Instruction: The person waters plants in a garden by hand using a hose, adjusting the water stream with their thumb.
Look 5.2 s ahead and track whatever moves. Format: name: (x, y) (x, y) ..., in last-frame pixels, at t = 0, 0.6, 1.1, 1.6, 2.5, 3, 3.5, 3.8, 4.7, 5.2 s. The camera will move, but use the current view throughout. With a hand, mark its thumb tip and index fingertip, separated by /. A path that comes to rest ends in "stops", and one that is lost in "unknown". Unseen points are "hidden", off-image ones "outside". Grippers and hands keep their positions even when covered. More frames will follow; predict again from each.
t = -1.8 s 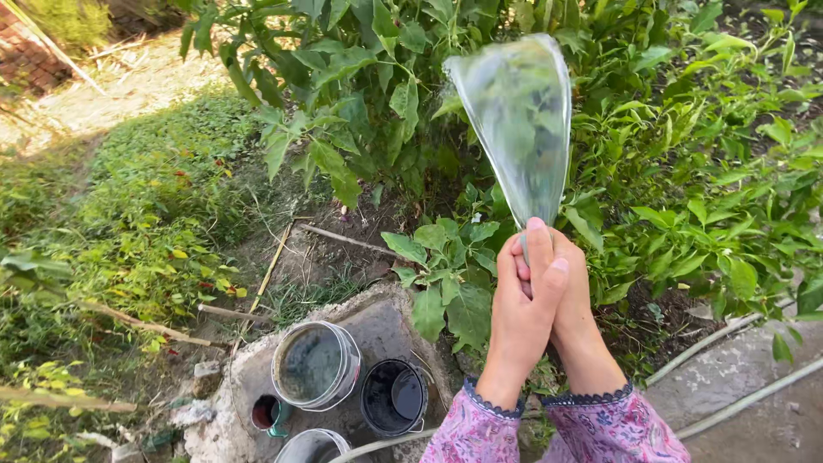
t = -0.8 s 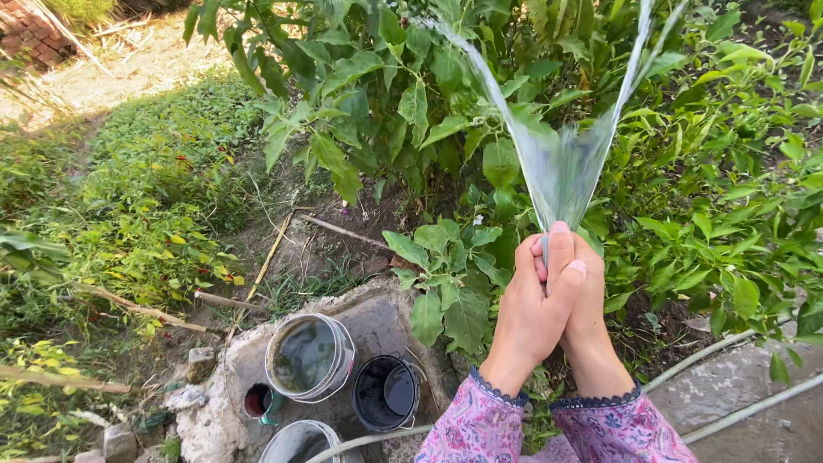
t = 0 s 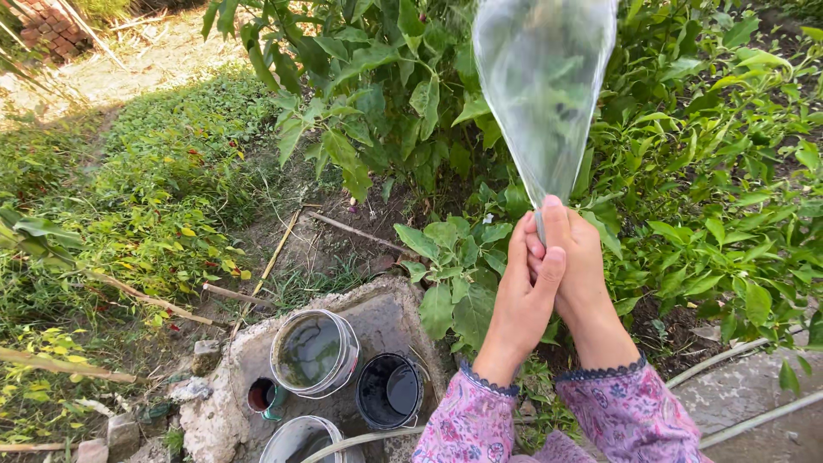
grey-green garden hose: (540, 230) (546, 251) (546, 248) (552, 264) (558, 262) (543, 286) (544, 288) (539, 288) (535, 291) (536, 294)
left hand: (557, 253)/(534, 213) (535, 251)/(554, 277) (539, 246)/(557, 274) (593, 263)/(542, 219) (599, 252)/(551, 230) (580, 270)/(538, 252) (584, 277)/(538, 252) (575, 276)/(536, 257) (571, 279)/(532, 265) (572, 283)/(533, 262)
right hand: (555, 199)/(532, 226) (548, 156)/(530, 189) (551, 159)/(532, 192) (567, 166)/(546, 197) (564, 168)/(549, 199) (527, 198)/(522, 230) (550, 198)/(537, 227) (537, 203)/(528, 231) (537, 207)/(525, 234) (545, 207)/(531, 235)

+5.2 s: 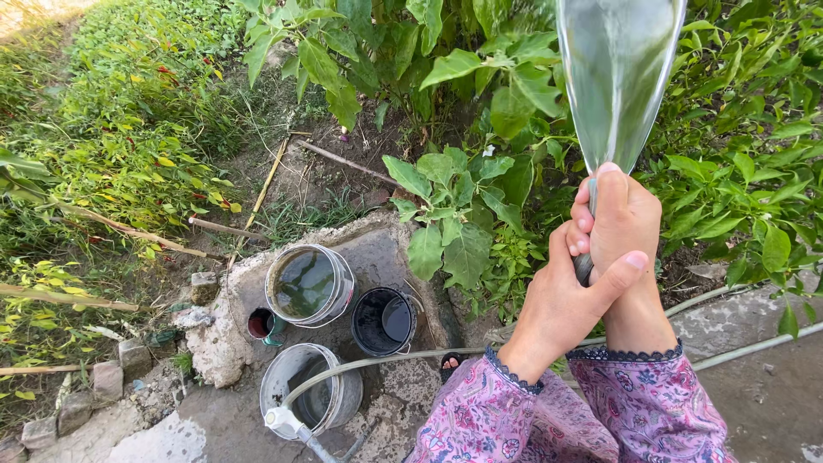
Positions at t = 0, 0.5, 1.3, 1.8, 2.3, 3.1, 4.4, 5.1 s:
grey-green garden hose: (583, 268) (584, 265) (596, 274) (604, 270) (605, 272) (602, 271) (608, 274) (614, 272)
left hand: (635, 264)/(581, 228) (639, 260)/(581, 229) (653, 268)/(587, 235) (661, 266)/(594, 230) (661, 269)/(594, 235) (657, 264)/(590, 244) (671, 271)/(598, 233) (678, 270)/(607, 237)
right hand: (610, 165)/(585, 198) (608, 165)/(587, 196) (603, 172)/(585, 206) (616, 167)/(595, 200) (617, 170)/(596, 205) (602, 172)/(588, 205) (630, 169)/(604, 202) (642, 166)/(615, 200)

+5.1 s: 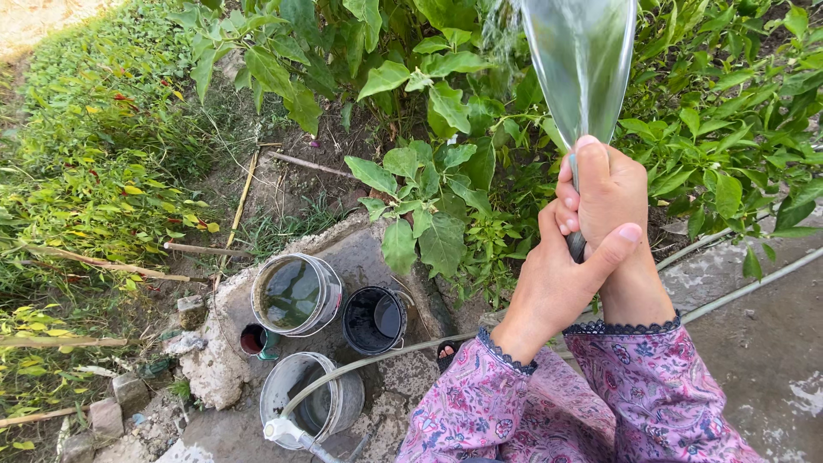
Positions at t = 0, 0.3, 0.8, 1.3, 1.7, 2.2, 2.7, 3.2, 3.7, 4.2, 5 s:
right hand: (587, 139)/(568, 176) (592, 138)/(571, 174) (616, 136)/(586, 172) (597, 146)/(575, 182) (593, 145)/(569, 179) stops

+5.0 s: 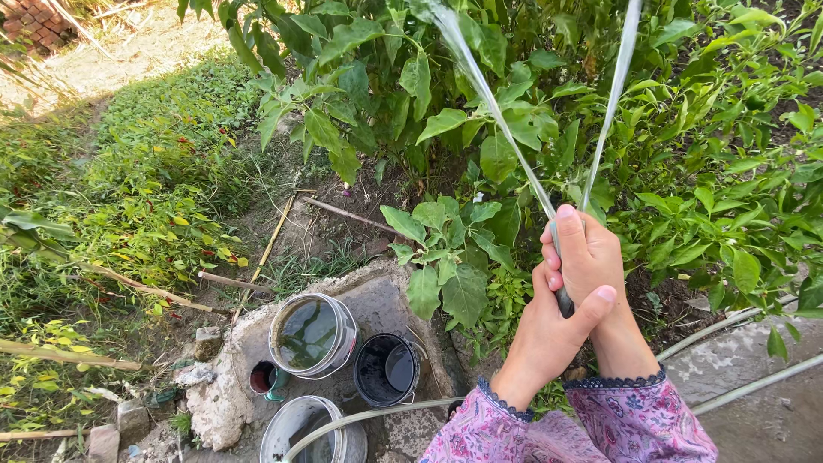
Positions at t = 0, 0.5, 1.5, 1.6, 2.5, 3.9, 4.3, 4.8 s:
grey-green garden hose: (564, 301) (567, 302) (543, 307) (539, 307) (544, 305) (570, 267) (577, 265) (563, 303)
left hand: (607, 296)/(562, 266) (611, 296)/(562, 266) (577, 293)/(540, 280) (573, 293)/(535, 281) (581, 298)/(529, 254) (582, 286)/(551, 244) (582, 283)/(560, 246) (590, 288)/(559, 242)
right hand: (568, 208)/(550, 240) (579, 208)/(557, 238) (519, 221)/(515, 254) (514, 222)/(509, 254) (551, 213)/(531, 243) (576, 233)/(558, 254) (589, 234)/(568, 254) (586, 229)/(563, 252)

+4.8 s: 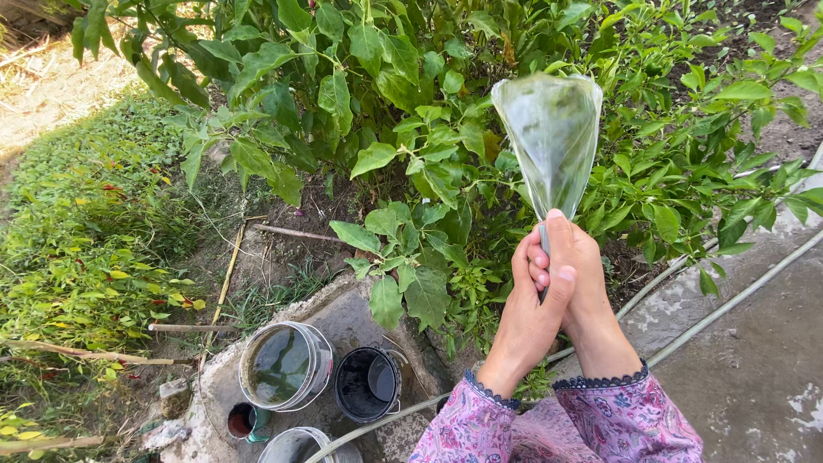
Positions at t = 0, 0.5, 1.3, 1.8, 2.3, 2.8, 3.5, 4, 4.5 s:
grey-green garden hose: (544, 291) (546, 298) (535, 298) (534, 300) (540, 296) (544, 297) (546, 359) (530, 421) outside
left hand: (567, 273)/(532, 231) (585, 286)/(534, 232) (567, 282)/(518, 237) (561, 283)/(510, 244) (571, 278)/(519, 237) (567, 275)/(513, 245) (568, 336)/(511, 310) (549, 407)/(497, 363) outside/(526, 414)
right hand: (556, 214)/(537, 239) (553, 213)/(535, 241) (535, 217)/(520, 245) (524, 224)/(513, 251) (534, 215)/(520, 242) (523, 222)/(517, 251) (515, 287)/(513, 313) (505, 339)/(502, 366) (543, 389)/(533, 417)

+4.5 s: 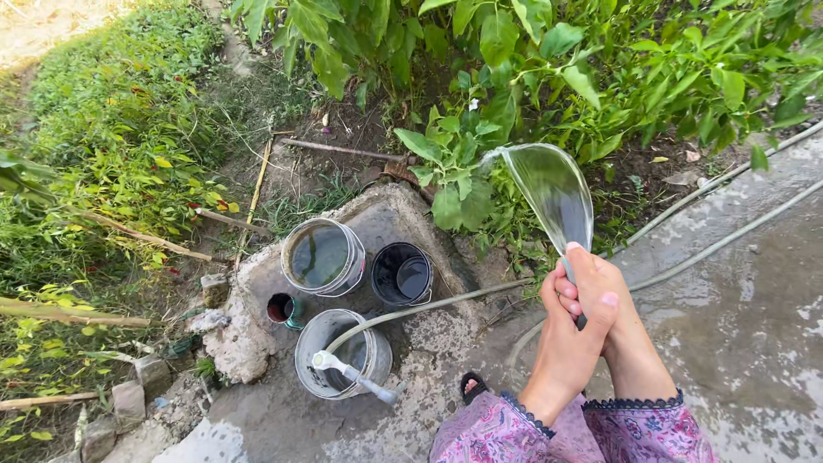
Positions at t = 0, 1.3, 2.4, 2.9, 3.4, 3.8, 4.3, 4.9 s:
grey-green garden hose: (580, 320) (703, 346) (662, 278) (649, 222) (653, 192) (648, 174) (641, 158) (656, 150)
left hand: (611, 300)/(555, 268) (787, 354)/(694, 268) (725, 261)/(638, 209) (705, 193)/(626, 161) (704, 155)/(625, 139) (695, 133)/(616, 126) (685, 117)/(606, 110) (703, 109)/(624, 100)
right hand: (571, 247)/(559, 273) (735, 249)/(697, 273) (665, 184)/(641, 216) (652, 136)/(629, 168) (646, 111)/(628, 144) (635, 97)/(620, 130) (624, 81)/(612, 114) (644, 73)/(627, 106)

